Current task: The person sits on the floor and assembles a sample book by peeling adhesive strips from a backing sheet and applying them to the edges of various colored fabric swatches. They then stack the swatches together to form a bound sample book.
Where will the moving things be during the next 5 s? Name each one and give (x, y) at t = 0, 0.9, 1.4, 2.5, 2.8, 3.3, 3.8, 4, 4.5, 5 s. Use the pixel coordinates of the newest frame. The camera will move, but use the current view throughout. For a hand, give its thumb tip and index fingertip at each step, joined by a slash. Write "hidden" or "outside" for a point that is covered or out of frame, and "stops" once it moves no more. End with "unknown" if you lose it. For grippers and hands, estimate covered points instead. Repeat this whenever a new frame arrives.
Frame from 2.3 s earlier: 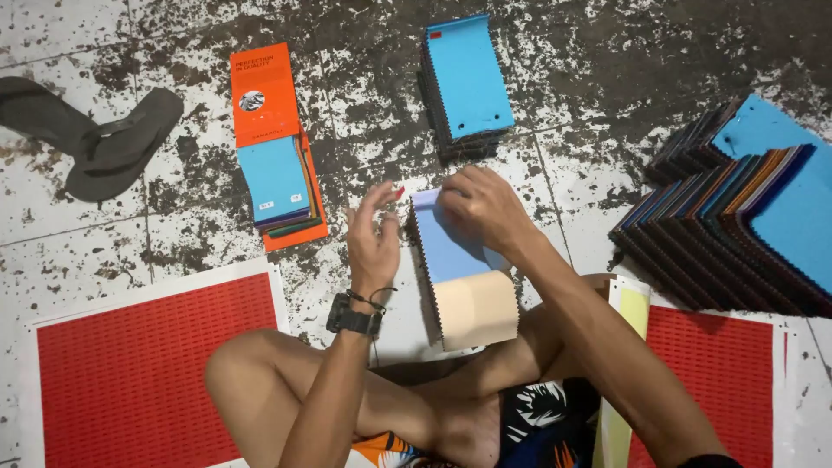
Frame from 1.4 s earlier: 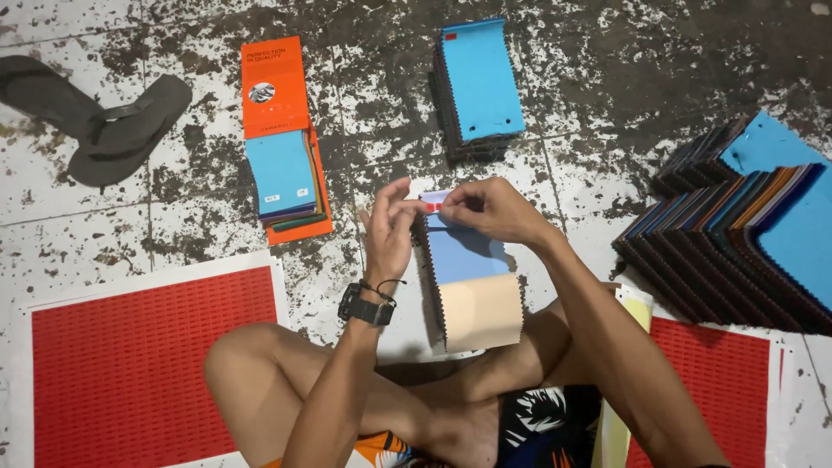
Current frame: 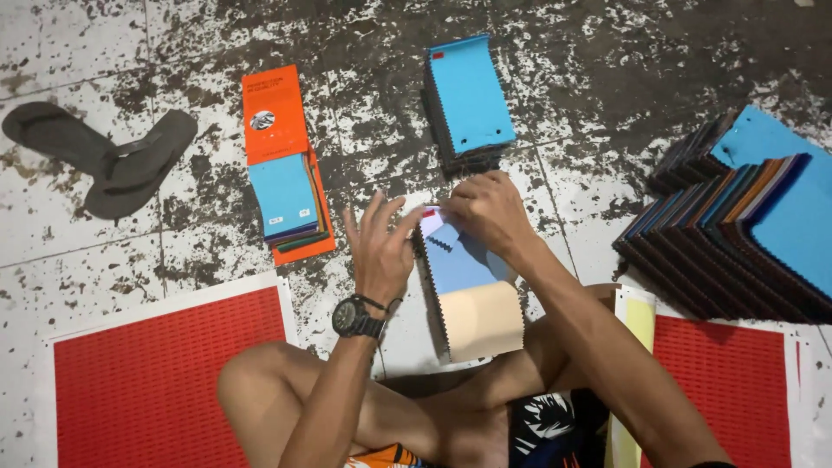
small red sticker: hidden hidden hidden hidden hidden (434, 229) (429, 215) (428, 213) hidden hidden
left hand: (398, 230)/(420, 213) (397, 223)/(389, 191) (396, 224)/(389, 196) (406, 229)/(426, 219) (390, 235)/(402, 208) (401, 222)/(400, 188) (389, 236)/(407, 220) (395, 234)/(417, 220) (409, 233)/(428, 217) (389, 237)/(391, 208)
right hand: (448, 211)/(450, 209) (441, 236)/(438, 233) (443, 227)/(441, 228) (453, 204)/(446, 199) (452, 210)/(454, 213) (447, 234)/(442, 230) (441, 224)/(440, 225) (441, 221)/(442, 223) (451, 213)/(442, 199) (453, 215)/(454, 218)

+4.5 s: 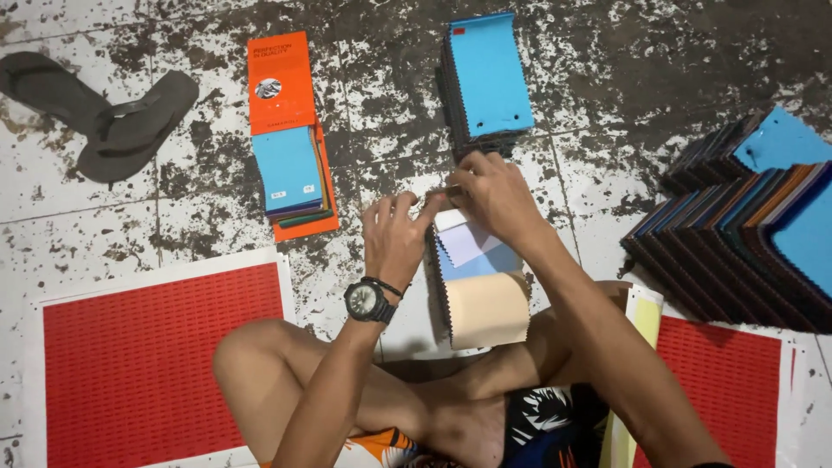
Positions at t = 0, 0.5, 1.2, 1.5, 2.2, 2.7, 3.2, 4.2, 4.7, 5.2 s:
small red sticker: hidden hidden (439, 218) (445, 213) (439, 198) hidden hidden hidden hidden hidden
left hand: (417, 217)/(437, 203) (396, 221)/(400, 191) (439, 208)/(427, 171) (419, 203)/(413, 182) (412, 221)/(424, 210) (418, 220)/(437, 204) (410, 221)/(425, 191) (408, 228)/(431, 208) (439, 224)/(440, 209) (452, 270)/(416, 237)
right hand: (460, 200)/(452, 185) (463, 202)/(463, 205) (449, 223)/(445, 220) (453, 220)/(451, 221) (453, 208)/(454, 210) (470, 201)/(466, 178) (476, 206)/(473, 206) (483, 220)/(470, 207) (519, 349)/(505, 343) (536, 278)/(546, 250)

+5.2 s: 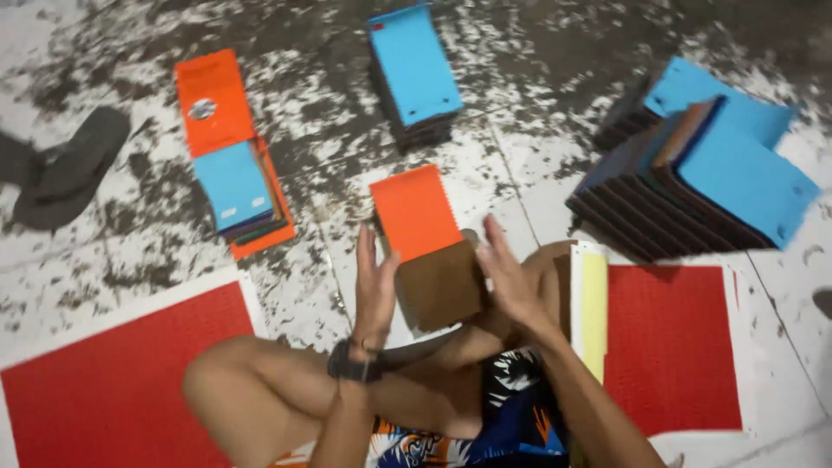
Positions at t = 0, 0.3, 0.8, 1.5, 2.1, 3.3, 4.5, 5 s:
red sticker sheet with exposed yellow backing: (657, 344) (657, 344) (657, 344) (630, 346) (627, 344) (633, 335) stops
left hand: (398, 250)/(363, 226) (416, 259)/(382, 231) (545, 308)/(542, 318) (571, 370)/(584, 311) (561, 360)/(573, 319) (578, 339)/(580, 334) (581, 347)/(580, 299) (583, 341)/(576, 296)
right hand: (481, 245)/(491, 219) (449, 241)/(460, 214) (618, 327)/(609, 311) (585, 345)/(588, 332) (571, 333)/(579, 336) (593, 340)/(591, 306) (590, 343)/(591, 329) (591, 350)/(602, 324)

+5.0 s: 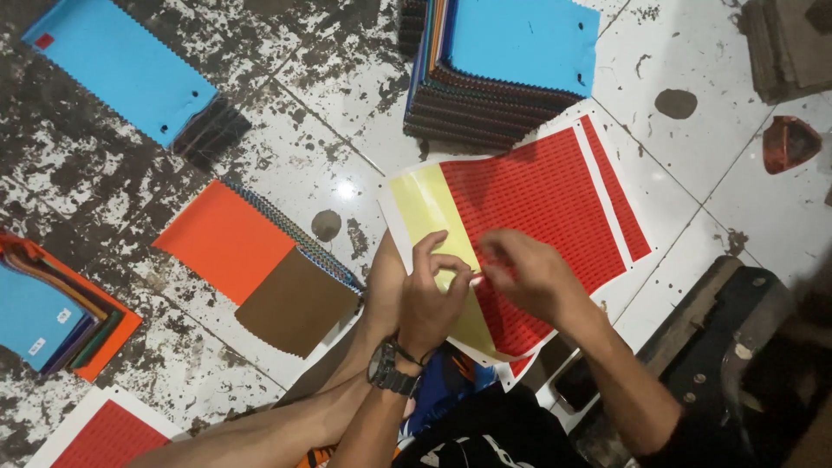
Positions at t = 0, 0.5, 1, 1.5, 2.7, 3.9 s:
left hand: (469, 273)/(445, 234) (473, 286)/(456, 236) (482, 300)/(469, 239) (468, 285)/(442, 233) (487, 279)/(473, 225) (483, 285)/(464, 243)
right hand: (484, 273)/(483, 244) (467, 283)/(480, 275) (477, 266)/(490, 257) (477, 274)/(464, 249) (474, 283)/(487, 267) (489, 276)/(479, 260)

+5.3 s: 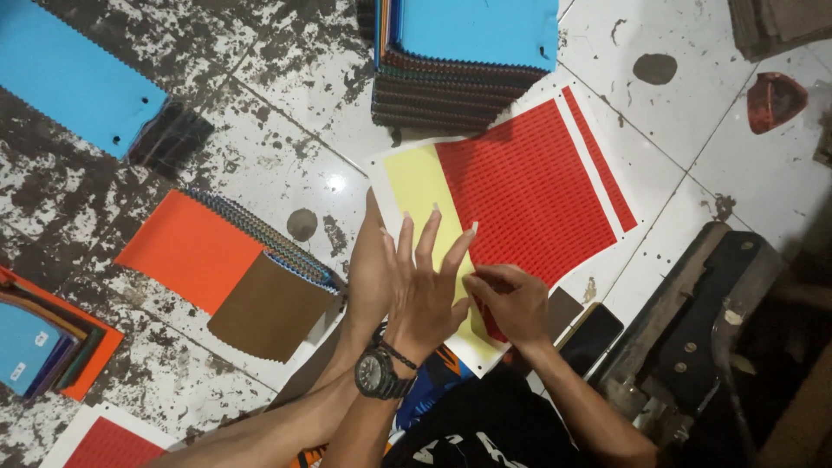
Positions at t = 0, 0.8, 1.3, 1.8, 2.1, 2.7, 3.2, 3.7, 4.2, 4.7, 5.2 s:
open fabric swatch stack: (234, 274) (234, 274) (234, 274) (234, 274) (234, 274) (234, 274) (234, 274) (252, 272) stops
small red sticker: hidden hidden hidden (226, 301) (146, 308) (158, 271) (154, 247) (158, 241) hidden hidden hidden
small red sticker: hidden hidden hidden hidden hidden hidden hidden hidden hidden (122, 281) (158, 256)
left hand: (461, 300)/(472, 230) (464, 291)/(461, 227) (417, 287)/(357, 233) (303, 375)/(222, 303) (72, 347)/(137, 312) (89, 316)/(125, 280) (157, 293)/(160, 275) (161, 280)/(165, 253) (137, 295)/(121, 264) (86, 299)/(60, 271) (112, 279)/(103, 248)
right hand: (466, 281)/(476, 266) (473, 282)/(472, 271) (444, 291)/(426, 286) (287, 331)/(258, 308) (176, 285)/(163, 277) (177, 272)/(178, 269) (162, 243)/(172, 241) (178, 239)/(187, 236) (180, 214)/(180, 215) (177, 256)/(169, 244) (171, 249)/(172, 246)

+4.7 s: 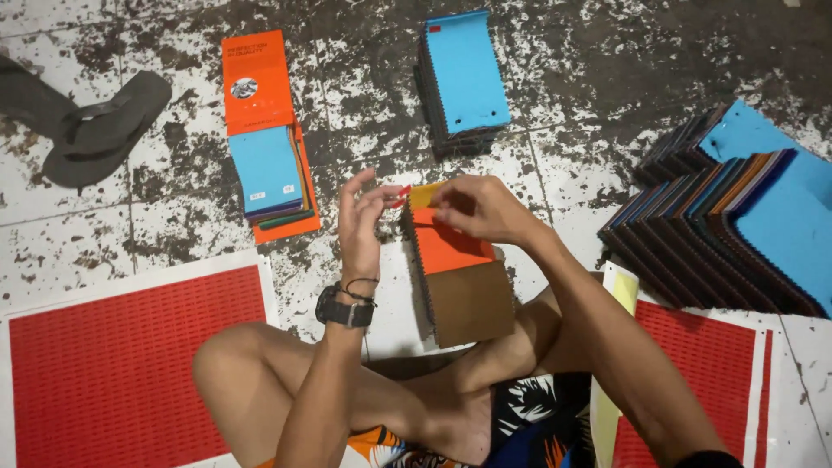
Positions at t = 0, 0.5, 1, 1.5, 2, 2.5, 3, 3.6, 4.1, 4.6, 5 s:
small red sticker: (398, 203) (423, 205) (422, 197) (417, 192) hidden hidden hidden hidden hidden hidden hidden
small red sticker: hidden hidden hidden hidden hidden (405, 210) (421, 198) (420, 194) hidden hidden hidden
left hand: (376, 196)/(373, 168) (394, 196)/(398, 173) (388, 218)/(407, 205) (390, 211)/(414, 203) (383, 213)/(403, 194) (379, 199)/(375, 172) (392, 201)/(388, 167) (386, 216)/(413, 204) (389, 215)/(415, 201) (367, 217)/(366, 179) (390, 207)/(392, 174)
right hand: (436, 214)/(435, 203) (436, 207)/(431, 205) (431, 194)/(430, 199) (428, 200)/(430, 200) (439, 189)/(444, 189) (436, 211)/(433, 207) (433, 204)/(432, 205) (431, 199)/(432, 202) (437, 196)/(437, 185) (459, 237)/(446, 231) (435, 217)/(431, 213)

